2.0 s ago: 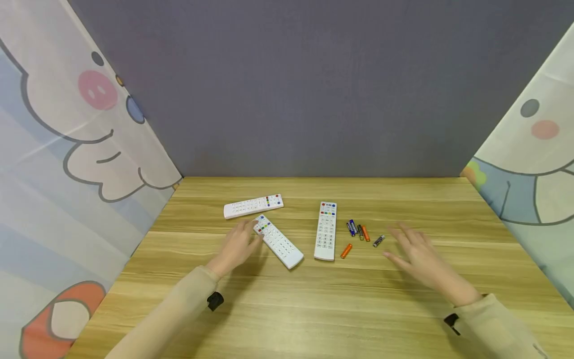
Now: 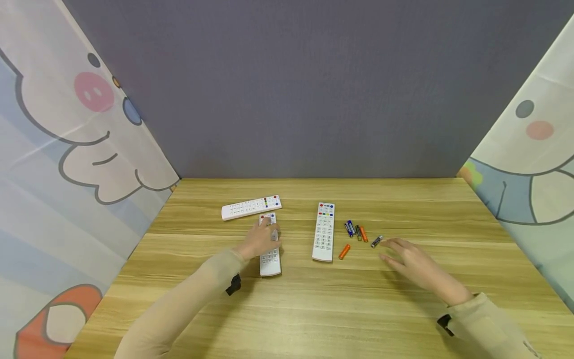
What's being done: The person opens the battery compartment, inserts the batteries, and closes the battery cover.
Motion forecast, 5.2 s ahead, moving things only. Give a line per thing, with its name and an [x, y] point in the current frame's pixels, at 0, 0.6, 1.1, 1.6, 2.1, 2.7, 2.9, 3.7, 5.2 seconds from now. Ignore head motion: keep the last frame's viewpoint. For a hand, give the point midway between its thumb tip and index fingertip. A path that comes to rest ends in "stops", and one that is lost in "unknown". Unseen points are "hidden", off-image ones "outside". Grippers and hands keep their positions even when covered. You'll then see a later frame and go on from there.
white remote control: [269, 245] [267, 246] [262, 246] [268, 238] [279, 229] [288, 230] [290, 230] [297, 234] [300, 242]
left hand: [279, 240] [277, 238] [273, 239] [271, 224] [276, 216] [282, 220] [284, 222] [285, 223] [267, 220]
right hand: [385, 254] [375, 256] [370, 257] [353, 263] [331, 267] [319, 263] [316, 264] [314, 266] [327, 274]

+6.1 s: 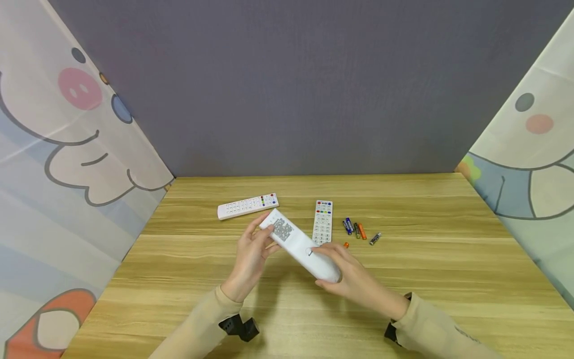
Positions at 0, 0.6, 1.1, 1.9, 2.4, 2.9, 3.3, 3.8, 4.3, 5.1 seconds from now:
white remote control: [300, 245] [300, 247] [301, 250] [299, 248] [298, 249] [297, 253] [294, 253] [289, 254] [284, 254] [282, 255]
white battery cover: [323, 263] [321, 268] [322, 271] [325, 266] [326, 264] [324, 260] [341, 252] [369, 249] [390, 248] [400, 246]
left hand: [268, 224] [269, 225] [271, 227] [269, 227] [267, 227] [267, 229] [263, 230] [257, 232] [251, 233] [248, 235]
right hand: [315, 272] [311, 274] [313, 277] [315, 272] [316, 269] [320, 263] [340, 252] [369, 246] [388, 247] [399, 251]

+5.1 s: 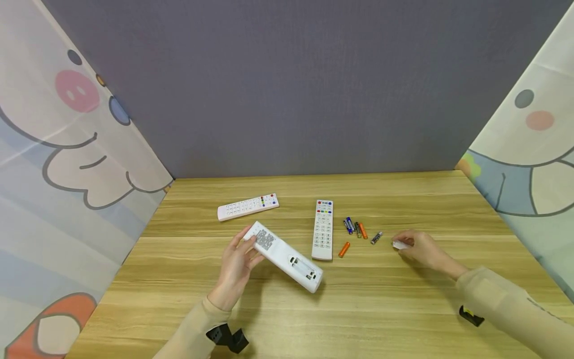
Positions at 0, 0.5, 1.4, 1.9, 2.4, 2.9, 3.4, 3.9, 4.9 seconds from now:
white remote control: [283, 256] [285, 258] [287, 258] [287, 259] [287, 260] [288, 261] [288, 261] [289, 261] [295, 258]
black battery: [377, 237] [377, 237] [377, 237] [377, 237] [376, 238] [376, 238] [375, 235] [371, 235] [348, 251]
right hand: [401, 250] [399, 251] [386, 240] [382, 238] [380, 242] [379, 244] [378, 242] [375, 241] [350, 257]

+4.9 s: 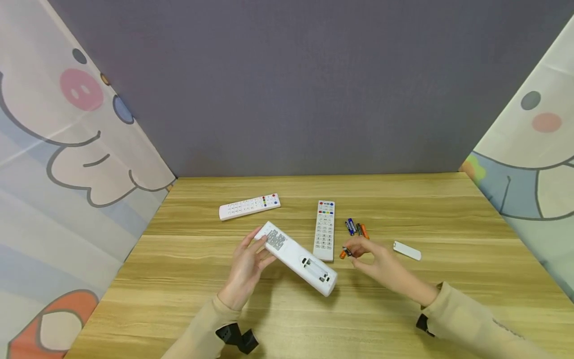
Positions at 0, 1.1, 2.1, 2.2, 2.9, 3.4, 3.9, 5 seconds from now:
black battery: [349, 252] [333, 265] [326, 268] [325, 267] [326, 269] [326, 270] [326, 272] [323, 276]
right hand: [351, 259] [331, 275] [329, 278] [334, 276] [339, 275] [336, 276] stops

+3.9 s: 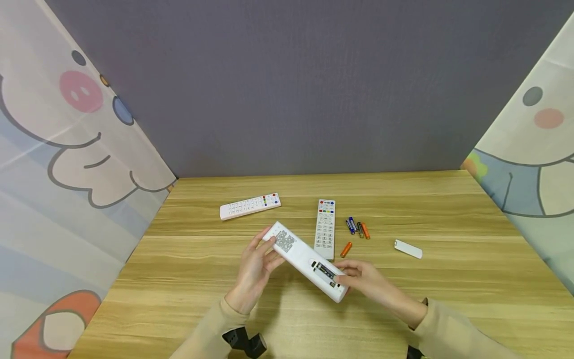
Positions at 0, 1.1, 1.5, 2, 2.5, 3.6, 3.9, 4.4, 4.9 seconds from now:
white remote control: [306, 261] [303, 264] [299, 266] stops
black battery: [326, 271] [323, 275] [320, 276] stops
left hand: [271, 237] [267, 241] [265, 242] stops
right hand: [335, 279] [336, 277] [347, 261] [358, 244] [368, 231] stops

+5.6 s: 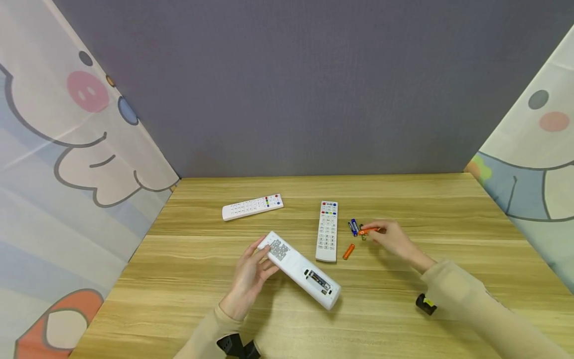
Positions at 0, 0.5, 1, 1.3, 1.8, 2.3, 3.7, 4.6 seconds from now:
orange battery: [368, 231] [360, 236] [351, 239] [346, 247] [338, 256] [329, 267] [325, 277] [323, 280]
right hand: [369, 234] [361, 239] [354, 243] [349, 248] [336, 254] [326, 265] [318, 279] [319, 293]

